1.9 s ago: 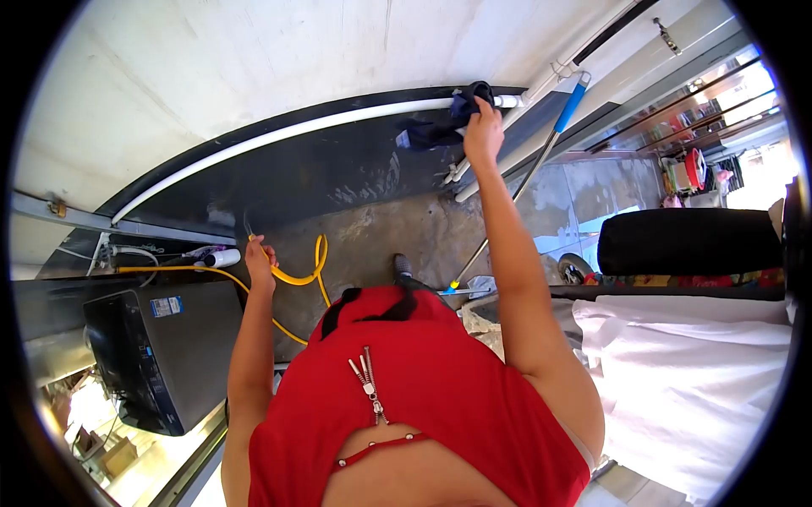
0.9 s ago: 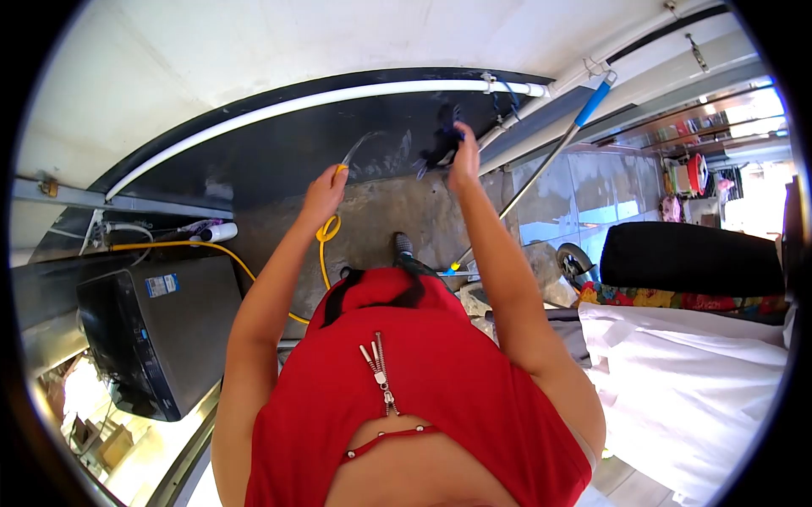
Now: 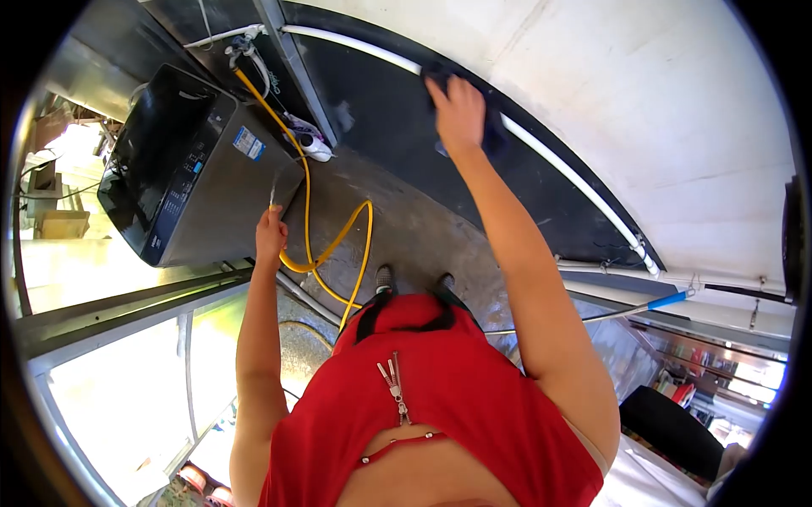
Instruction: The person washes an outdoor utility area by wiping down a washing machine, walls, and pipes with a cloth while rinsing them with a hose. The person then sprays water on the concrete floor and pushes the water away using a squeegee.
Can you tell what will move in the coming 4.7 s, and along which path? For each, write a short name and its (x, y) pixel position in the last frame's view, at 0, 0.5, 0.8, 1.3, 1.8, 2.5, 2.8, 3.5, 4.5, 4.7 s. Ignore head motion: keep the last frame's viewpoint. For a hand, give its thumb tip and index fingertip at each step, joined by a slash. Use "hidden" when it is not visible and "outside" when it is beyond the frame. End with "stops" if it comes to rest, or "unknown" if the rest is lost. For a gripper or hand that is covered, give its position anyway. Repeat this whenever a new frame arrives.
dark cleaning cloth: (464, 104) (477, 120) (602, 212) (558, 315) (551, 339) (493, 381) (481, 406) (445, 455) outside outside
yellow garden hose: (325, 256) (337, 255) (389, 219) (415, 275) (454, 260) (425, 271) (439, 269) (430, 313) (418, 339) (416, 343)
left hand: (276, 208)/(284, 208) (316, 196)/(322, 199) (417, 179)/(415, 172) (532, 225)/(528, 218) (525, 234)/(520, 227) (482, 250)/(477, 242) (510, 253)/(504, 246) (498, 301)/(495, 292) (492, 320)/(486, 318) (486, 320)/(481, 319)
right hand: (444, 100)/(434, 80) (488, 126)/(470, 107) (604, 226)/(601, 206) (562, 330)/(572, 312) (550, 351)/(562, 336) (487, 392)/(501, 381) (470, 415)/(486, 407) (437, 458)/(453, 452) outside outside

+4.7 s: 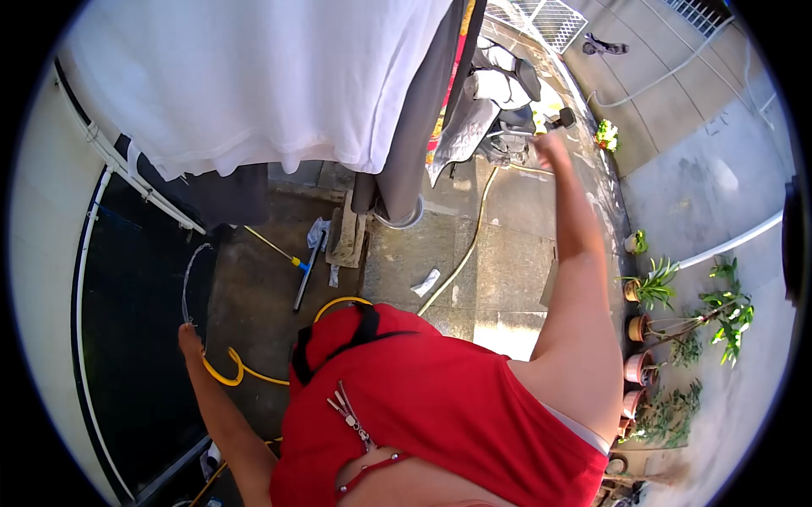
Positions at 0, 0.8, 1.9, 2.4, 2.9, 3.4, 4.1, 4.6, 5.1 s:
yellow garden hose: (237, 373) (215, 379) (231, 390) (259, 421) (301, 426) (297, 405) (283, 393) (293, 393) (304, 396)
long-handled squeegee with blue grip: (269, 243) (269, 243) (237, 192) (211, 261) (329, 313) (260, 271) (230, 288) (249, 294) (299, 290)
left hand: (186, 324)/(191, 326) (168, 339)/(172, 341) (176, 349)/(177, 350) (235, 429)/(232, 428) (245, 424)/(241, 424) (191, 393)/(190, 394) (203, 409)/(202, 411) (214, 417)/(214, 419) (241, 412)/(239, 414)
right hand: (527, 140)/(532, 142) (240, 267)/(232, 262) (194, 201)/(195, 195) (199, 287)/(196, 283) (392, 317)/(375, 308) (375, 289)/(356, 280) (354, 298)/(337, 291) (355, 298)/(339, 291) (361, 294)/(349, 287)

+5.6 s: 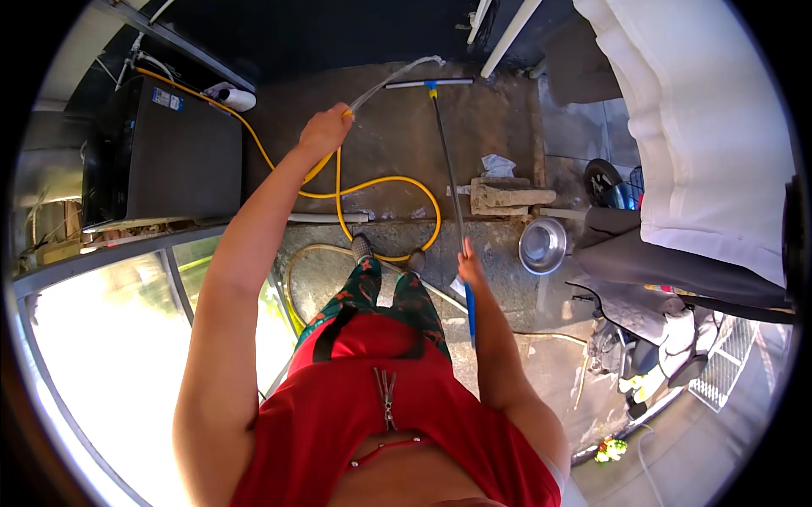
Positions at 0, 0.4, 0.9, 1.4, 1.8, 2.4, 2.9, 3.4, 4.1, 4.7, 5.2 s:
yellow garden hose: (339, 190) (333, 197) (316, 181) (247, 169) (240, 174) (229, 187) (235, 173) (242, 168) (260, 161) (272, 169) (302, 234)
long-handled squeegee with blue grip: (453, 184) (455, 254) (409, 159) (411, 230) (335, 150) (362, 207) (326, 163) (344, 194) (414, 232) (425, 164) (477, 298)
left hand: (351, 116)/(346, 111) (336, 149)/(331, 147) (238, 176)/(238, 189) (221, 225)/(223, 230) (200, 235)/(205, 235) (186, 258)/(182, 258) (202, 233)/(207, 233) (226, 228)/(226, 225) (244, 195)/(245, 194) (322, 185)/(319, 183) (362, 249)/(357, 242)
right hand: (454, 257)/(464, 238) (479, 350)/(485, 332) (433, 230)/(434, 212) (475, 316)/(470, 296) (381, 201)/(376, 185) (446, 285)/(438, 267) (361, 199)/(355, 184) (407, 254)/(401, 238) (482, 334)/(482, 312) (456, 240)/(456, 223) (488, 379)/(494, 363)

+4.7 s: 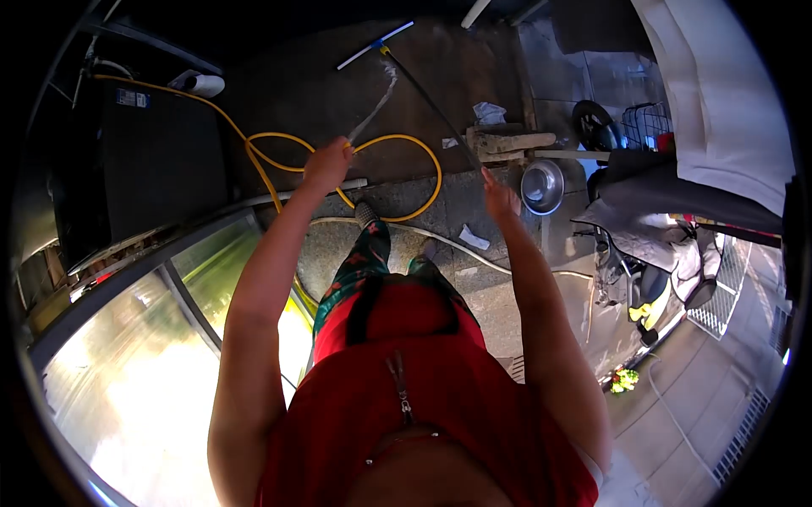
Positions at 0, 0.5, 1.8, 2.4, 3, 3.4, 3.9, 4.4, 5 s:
yellow garden hose: (285, 139) (334, 206) (338, 168) (373, 152) (376, 153) (372, 148) (374, 146) (382, 143) (381, 150)
long-handled squeegee with blue grip: (441, 117) (510, 238) (515, 163) (459, 133) stops
small white rag: (475, 237) (475, 237) (475, 237) (465, 232) (454, 198) (450, 176) (467, 122) (451, 116) (432, 144)
narrow grey-white rag: (452, 142) (452, 142) (452, 142) (452, 142) (452, 142) (442, 150) (471, 121) (453, 113) (433, 142)
crumpled grey-white rag: (490, 114) (490, 114) (490, 114) (490, 114) (490, 114) (490, 114) (493, 112) (458, 110) (434, 141)
left hand: (350, 149)/(343, 147) (404, 212)/(394, 205) (369, 201)/(363, 199) (425, 184)/(421, 182) (434, 184)/(430, 181) (437, 183)/(433, 180) (436, 180)/(432, 176) stops
right hand: (489, 189)/(486, 172) (532, 322)/(535, 305) (546, 207)/(547, 195) (471, 233)/(468, 232) (453, 182)/(454, 178) (447, 145)/(445, 142) (479, 117)/(485, 116) (461, 112)/(464, 106) (444, 139)/(441, 133)

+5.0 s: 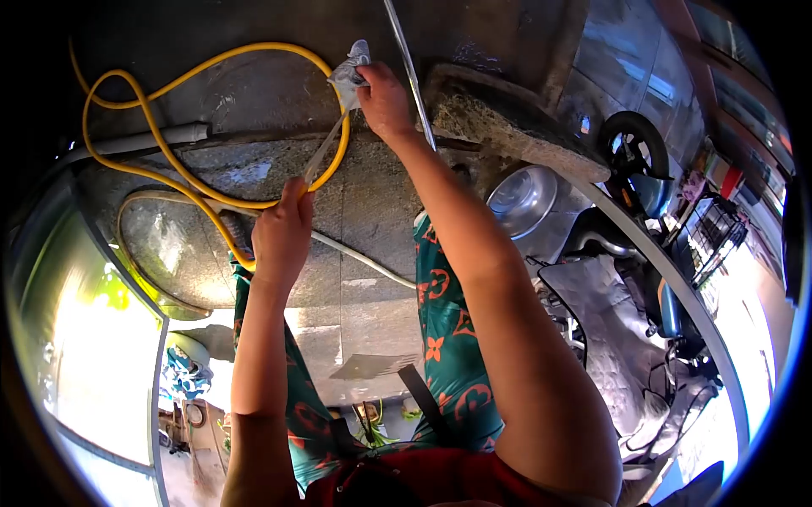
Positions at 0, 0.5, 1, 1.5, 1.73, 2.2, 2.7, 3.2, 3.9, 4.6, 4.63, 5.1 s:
yellow garden hose: (152, 124) (131, 131) (132, 120) (148, 113) (173, 92) (261, 81) (283, 81) (238, 122) (197, 197) (170, 192) (167, 182) (230, 175)
small white rag: (350, 76) (440, 75) (590, 242) (528, 215) stops
narrow grey-white rag: (351, 74) (440, 72) (588, 238) (531, 204) stops
crumpled grey-white rag: (353, 72) (446, 74) (592, 241) (532, 202) stops
left hand: (307, 195)/(300, 186) (301, 200)/(292, 188) (323, 193)/(315, 183) (409, 148)/(396, 134) (447, 98)/(434, 85) (422, 115)/(415, 105) (423, 121)/(416, 113) (359, 158)/(353, 149) (301, 219)/(293, 207) (258, 227)/(255, 219) (257, 226)/(255, 218) (325, 197)/(321, 189)
right hand: (361, 84)/(360, 67) (504, 137)/(497, 114) (610, 288)/(622, 272) (535, 198)/(538, 180) (571, 107)/(576, 90) (535, 44)/(538, 22) (523, 48)/(523, 40) (474, 41)/(463, 29) (362, 217)/(360, 211) (447, 193)/(447, 184) (460, 202)/(460, 194) (536, 237)/(536, 234)

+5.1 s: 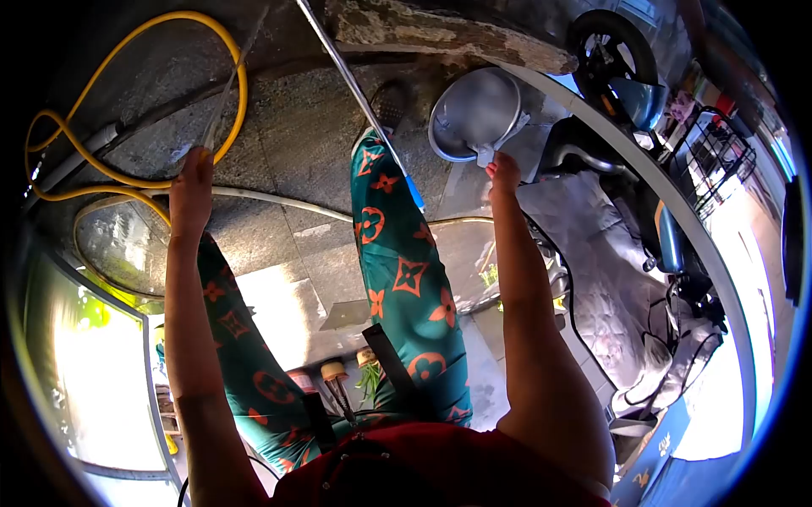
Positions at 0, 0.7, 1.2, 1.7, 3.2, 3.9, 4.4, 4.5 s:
yellow garden hose: (108, 174) (157, 120) (176, 84) (156, 94) (119, 480) (146, 450) (118, 424) (103, 412)
left hand: (208, 158)/(204, 150) (248, 128)/(244, 124) (262, 109)/(256, 106) (260, 118)/(257, 110) (185, 490)/(176, 473) (216, 446)/(205, 432) (181, 431)/(179, 417) (170, 421)/(168, 405)
right hand: (497, 154)/(497, 150) (495, 160)/(502, 145) (496, 146)/(491, 138) (521, 154)/(521, 149) unknown

